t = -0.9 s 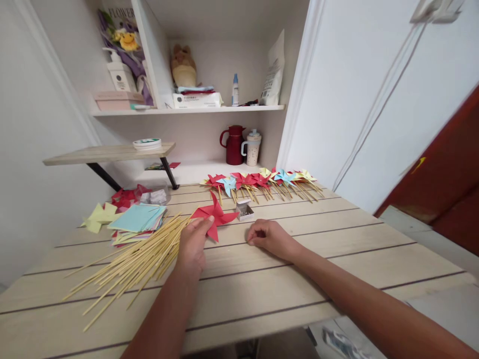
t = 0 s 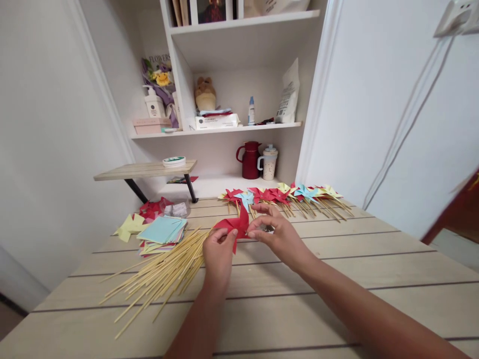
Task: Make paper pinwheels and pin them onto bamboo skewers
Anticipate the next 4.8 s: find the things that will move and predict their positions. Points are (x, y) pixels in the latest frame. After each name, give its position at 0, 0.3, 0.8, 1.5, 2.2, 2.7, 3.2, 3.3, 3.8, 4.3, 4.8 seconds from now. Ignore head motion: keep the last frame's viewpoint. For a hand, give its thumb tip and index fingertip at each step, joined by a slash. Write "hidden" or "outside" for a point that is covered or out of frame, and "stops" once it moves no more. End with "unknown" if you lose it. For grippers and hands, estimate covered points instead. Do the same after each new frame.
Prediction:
red paper pinwheel: (237, 228) (238, 228) (243, 228) (247, 227) (248, 229) (249, 231) (250, 229) (250, 228) (253, 231) (253, 232) (255, 238)
left hand: (236, 229)/(236, 233) (236, 229)/(235, 233) (240, 230)/(239, 234) (243, 231)/(244, 235) (245, 233)/(246, 235) (248, 233)/(248, 233) (247, 232)/(248, 232) (247, 232)/(248, 232) (247, 234)/(251, 231) (246, 234)/(248, 232) (243, 238)/(251, 236)
right hand: (248, 232)/(249, 234) (248, 234)/(249, 237) (250, 238)/(251, 242) (252, 235)/(253, 239) (253, 236)/(254, 239) (253, 232)/(258, 234) (252, 234)/(260, 208) (252, 236)/(259, 207) (252, 238)/(252, 232) (252, 237)/(253, 232) (256, 240)/(257, 235)

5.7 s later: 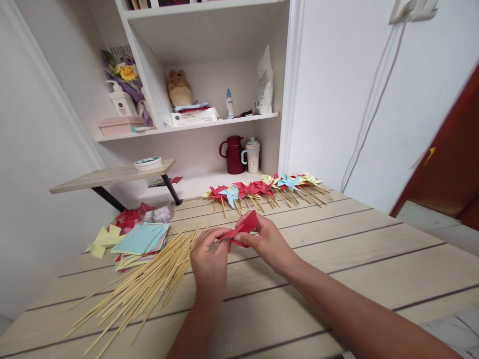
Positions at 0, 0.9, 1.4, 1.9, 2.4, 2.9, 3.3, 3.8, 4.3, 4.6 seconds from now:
left hand: (227, 234)/(232, 233) (227, 233)/(230, 231) (230, 231)/(229, 228) (230, 230)/(231, 231) (222, 227)/(224, 228) (228, 228)/(229, 229) (234, 232)/(233, 234) (228, 229)/(227, 233) (231, 231)/(229, 233) (234, 232)/(231, 234)
right hand: (235, 236)/(238, 230) (233, 236)/(239, 230) (234, 235)/(235, 227) (236, 230)/(238, 225) (238, 224)/(232, 226) (238, 224)/(235, 231) (239, 223)/(237, 231) (245, 221)/(240, 213) (244, 223)/(242, 224) (247, 219)/(246, 223)

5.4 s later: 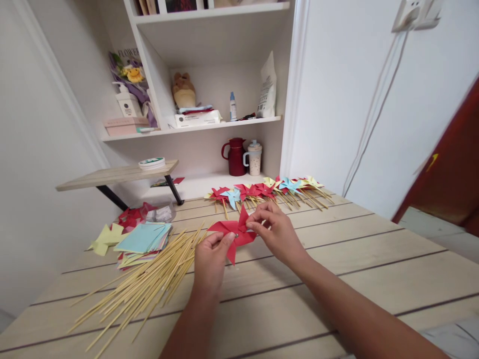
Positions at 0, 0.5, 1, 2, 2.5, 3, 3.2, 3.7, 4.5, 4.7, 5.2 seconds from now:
left hand: (235, 234)/(232, 236) (237, 234)/(233, 236) (238, 234)/(236, 238) (236, 234)/(234, 236) (236, 233)/(233, 235) (235, 234)/(232, 237) (235, 234)/(232, 237) (235, 233)/(237, 237) (233, 234)/(234, 239) (234, 236)/(236, 240) (221, 238)/(228, 226)
right hand: (250, 222)/(248, 226) (250, 223)/(246, 226) (246, 225)/(244, 230) (245, 226)/(248, 232) (245, 226)/(253, 233) (244, 222)/(245, 224) (245, 221)/(241, 225) (242, 226)/(250, 234) (241, 232)/(241, 226) (239, 239)/(240, 230) (248, 235)/(242, 239)

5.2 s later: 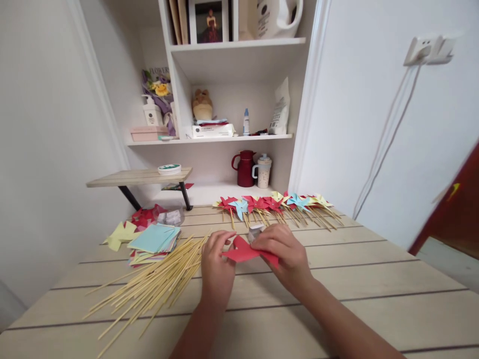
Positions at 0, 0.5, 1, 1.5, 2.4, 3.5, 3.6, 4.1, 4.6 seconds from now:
red paper pinwheel: (247, 252) (260, 232) (258, 234) (259, 234) (253, 243) (265, 232) (266, 232) (261, 235) (259, 237)
left hand: (230, 246)/(237, 235) (181, 238)/(184, 229) (196, 242)/(206, 243) (213, 257)/(216, 256) (231, 237)/(235, 245) (228, 261)/(235, 259) (281, 348)/(289, 343) unknown
right hand: (257, 246)/(251, 249) (260, 230)/(262, 230) (258, 233)/(260, 234) (259, 231)/(260, 234) (257, 239)/(255, 242) (265, 230)/(267, 233) (266, 229)/(269, 232) (262, 234)/(264, 236) (260, 235)/(263, 238)

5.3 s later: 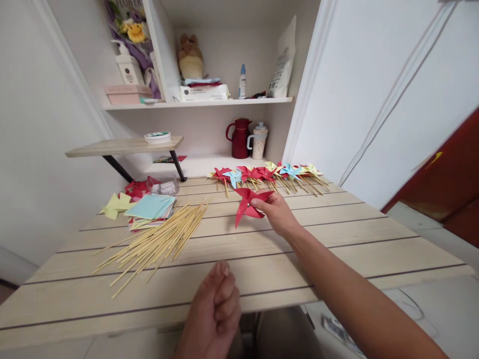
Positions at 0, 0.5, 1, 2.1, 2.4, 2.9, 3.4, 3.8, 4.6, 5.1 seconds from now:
red paper pinwheel: (249, 203) (250, 201) (251, 201) (250, 203) (245, 208) (244, 221) (251, 222) (249, 223) (242, 210) (240, 210)
bamboo skewer: hidden hidden hidden (191, 222) (192, 220) (225, 219) (227, 219) (227, 219) (210, 219) (216, 227)
small metal thumbtack: (249, 204) (250, 202) (251, 202) (250, 205) (245, 210) hidden hidden hidden (242, 210) (240, 211)
left hand: (224, 268)/(224, 282) (206, 225)/(208, 224) (193, 218)/(196, 219) (185, 226)/(186, 231) (190, 213)/(195, 215) (232, 215)/(236, 216) (230, 220)/(238, 216) (232, 219)/(237, 217) (220, 206)/(223, 209) (234, 210)/(232, 212)
right hand: (250, 201)/(251, 201) (251, 199)/(250, 199) (253, 197)/(252, 197) (251, 200)/(251, 201) (246, 204)/(249, 207) (248, 214)/(242, 215) (251, 219)/(245, 215) (251, 219)/(244, 218) (244, 204)/(248, 207) (240, 204)/(245, 207)

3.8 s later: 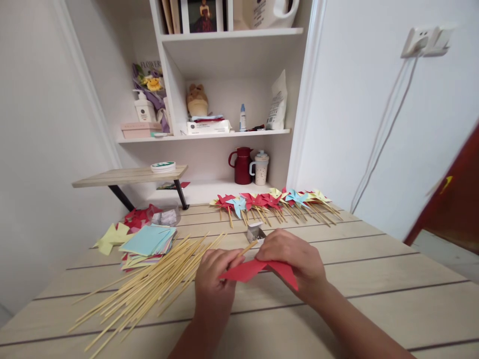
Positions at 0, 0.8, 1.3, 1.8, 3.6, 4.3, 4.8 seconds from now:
red paper pinwheel: (260, 268) (251, 248) (248, 246) (242, 246) (254, 237) (266, 266) (262, 267)
bamboo skewer: (234, 258) (214, 257) (221, 268) (215, 266) (212, 259) (229, 253) (217, 253)
left hand: (239, 258)/(245, 256) (225, 241)/(229, 244) (241, 247)/(238, 248) (241, 248)/(232, 256) (222, 248)/(225, 256) (237, 249)/(242, 263) (224, 244)/(224, 237)
right hand: (263, 263)/(254, 261) (252, 240)/(257, 243) (248, 239)/(253, 242) (253, 234)/(251, 243) (254, 238)/(258, 237) (268, 259)/(257, 257) (263, 260)/(255, 261)

